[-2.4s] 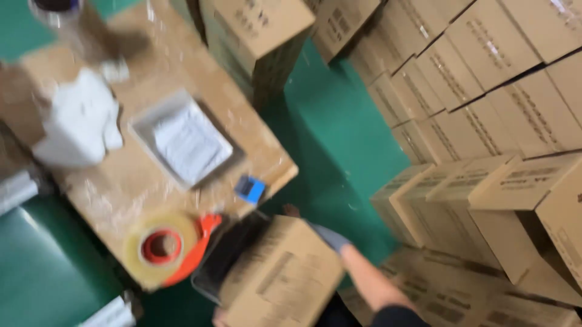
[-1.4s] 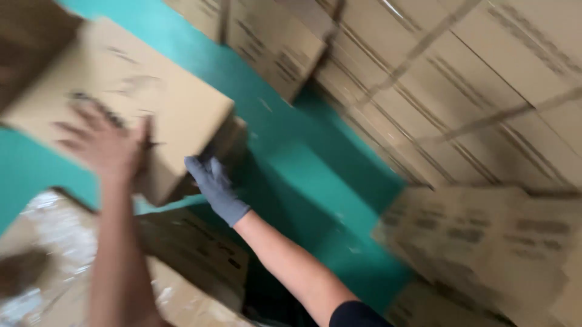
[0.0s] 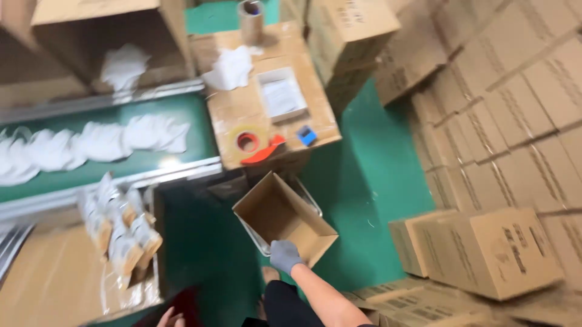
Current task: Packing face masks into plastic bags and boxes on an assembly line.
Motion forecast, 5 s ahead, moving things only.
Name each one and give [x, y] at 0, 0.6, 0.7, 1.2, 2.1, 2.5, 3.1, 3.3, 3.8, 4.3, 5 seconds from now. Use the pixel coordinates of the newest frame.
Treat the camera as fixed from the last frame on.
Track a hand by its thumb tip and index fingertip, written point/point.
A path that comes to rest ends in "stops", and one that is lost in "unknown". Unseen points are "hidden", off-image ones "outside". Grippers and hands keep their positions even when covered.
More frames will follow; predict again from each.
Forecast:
open cardboard box: [284, 221] [242, 179] stops
stack of white face masks: [170, 134] [196, 122] [211, 113] [156, 97] [63, 116] [60, 115] [126, 95] [127, 124] [31, 178] outside hidden
left hand: [186, 316]/[176, 305] [123, 238]/[116, 229] [110, 249]/[106, 242] [46, 155]/[46, 152] [59, 133]/[63, 125] [75, 133]/[76, 124] [79, 149]/[63, 134] [52, 197]/[53, 197] [31, 226]/[34, 226] outside outside
right hand: [273, 249]/[277, 250] [193, 123]/[214, 115] [193, 115]/[206, 111] [136, 114]/[146, 107] [69, 108]/[92, 76] [72, 123]/[88, 105] [126, 132]/[133, 110] [146, 110]/[158, 94] [44, 173]/[62, 157] outside/[2, 193] outside

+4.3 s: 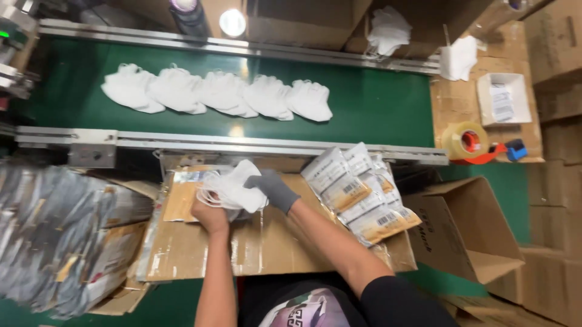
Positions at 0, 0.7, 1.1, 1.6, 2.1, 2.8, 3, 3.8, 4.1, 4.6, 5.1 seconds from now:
AK Mask plastic bag: [195, 197] [255, 157] [277, 179] [297, 204] [322, 207] [343, 205] stops
stack of white face masks: [309, 100] [309, 100] [309, 100] [309, 100] [309, 100] [348, 56] [322, 62] [352, 59] [280, 48] [254, 77] [263, 87]
left hand: [221, 188]/[216, 187] [276, 156]/[267, 150] [278, 169]/[274, 159] [286, 185]/[284, 184] [279, 208]/[269, 204] [274, 91]/[270, 88] [282, 95]/[277, 84] [280, 79]/[263, 70] [279, 88]/[272, 89] [250, 101]/[241, 95] [254, 131]/[237, 105]
right hand: [249, 179]/[246, 178] [278, 174]/[277, 169] [281, 175]/[279, 170] [292, 189]/[296, 189] [317, 172]/[332, 172] [306, 94]/[319, 80] [312, 85]/[321, 76] [350, 87]/[357, 76] [290, 78]/[303, 54] [273, 101]/[289, 70] [268, 105]/[270, 83]

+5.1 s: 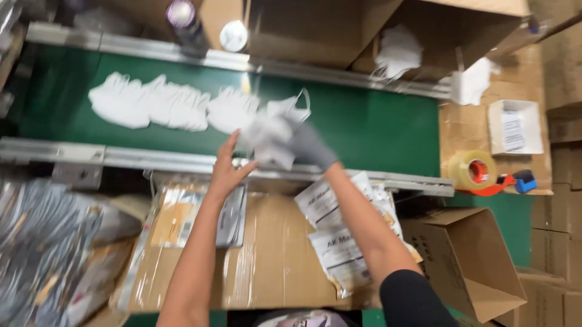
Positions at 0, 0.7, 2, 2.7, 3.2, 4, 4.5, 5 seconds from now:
stack of white face masks: [270, 139] [222, 242] hidden hidden hidden hidden hidden hidden
AK Mask plastic bag: [193, 216] [199, 212] [263, 196] [263, 196] [304, 207] hidden hidden hidden
bunch of filled mask bags: [355, 223] [355, 223] [355, 223] [355, 223] [349, 241] [521, 262] [401, 268] hidden
left hand: [257, 168]/[241, 139] [228, 217]/[222, 210] [271, 208]/[268, 201] [242, 176]/[245, 181] [323, 255]/[303, 225] unknown
right hand: [274, 142]/[278, 117] [253, 201]/[248, 194] [288, 214]/[288, 208] [325, 225]/[326, 222] [338, 200]/[342, 199] [547, 281]/[567, 262] [408, 251]/[414, 244] [458, 239]/[456, 240]

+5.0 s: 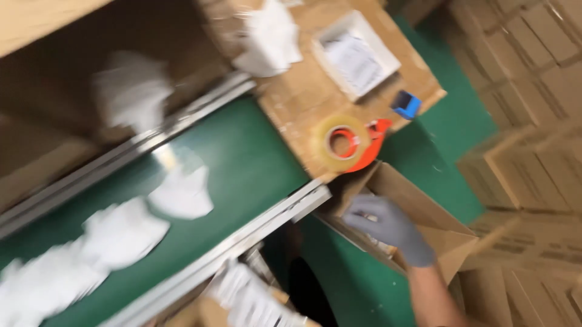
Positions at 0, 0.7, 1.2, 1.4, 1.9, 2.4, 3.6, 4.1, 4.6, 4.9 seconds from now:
stack of white face masks: [125, 233] [156, 204] [122, 201] [145, 196] [101, 237] [27, 270] [70, 284] [127, 301] outside outside
left hand: [165, 310]/[161, 303] [83, 307]/[63, 301] [114, 291]/[107, 280] [53, 320]/[45, 313] outside outside outside outside outside outside
right hand: [347, 220]/[349, 220] [129, 220]/[144, 191] [79, 223]/[96, 186] [103, 225]/[120, 202] [34, 289]/[41, 264] outside outside outside outside outside

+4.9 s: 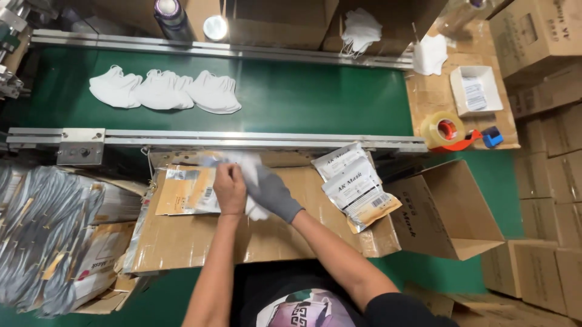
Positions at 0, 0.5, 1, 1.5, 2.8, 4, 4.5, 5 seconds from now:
AK Mask plastic bag: [198, 190] [250, 160] [241, 190] [283, 176] [328, 175] stops
stack of white face masks: [215, 93] [215, 93] [215, 93] [215, 93] [262, 88] [196, 73] [207, 101] [289, 45]
left hand: [237, 168]/[235, 169] [248, 176]/[259, 164] [218, 159]/[218, 159] [271, 152]/[267, 154] [262, 107]/[263, 103] [195, 82]/[189, 72] [206, 101]/[185, 85] [214, 187]/[214, 187]
right hand: [247, 174]/[256, 163] [262, 169]/[260, 152] [255, 173]/[258, 167] [275, 163]/[275, 162] [269, 82]/[269, 78] [221, 68]/[226, 50] [216, 113]/[217, 100] [269, 76]/[265, 68]

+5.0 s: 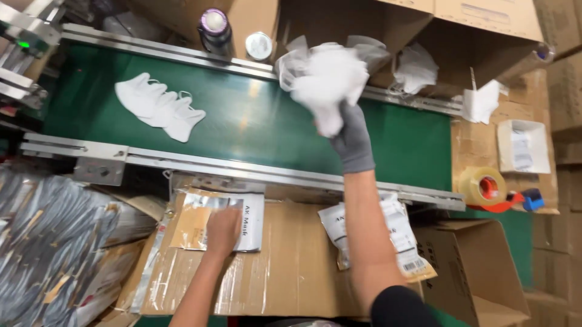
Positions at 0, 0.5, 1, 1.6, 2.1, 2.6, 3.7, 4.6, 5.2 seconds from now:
stack of white face masks: [326, 82] [265, 180] [262, 202] hidden hidden hidden hidden hidden hidden
AK Mask plastic bag: [218, 221] [215, 221] [210, 213] [283, 183] [294, 242] [320, 255] [367, 238] [357, 221] hidden
bundle of empty plastic bags: hidden hidden hidden hidden hidden hidden hidden [106, 284] [119, 296]
left hand: [235, 216]/[235, 215] [249, 215]/[247, 214] [233, 200]/[231, 199] [278, 199]/[284, 188] [279, 198]/[276, 189] [315, 204]/[304, 205] [308, 214]/[300, 214] [110, 306]/[108, 306] [131, 312]/[117, 308]
right hand: [305, 115]/[299, 104] [274, 181]/[275, 169] [271, 203]/[270, 198] [278, 192]/[275, 181] [311, 214]/[310, 205] [312, 211]/[307, 208] [361, 228]/[367, 217] [277, 217]/[274, 201] [129, 275]/[120, 272]

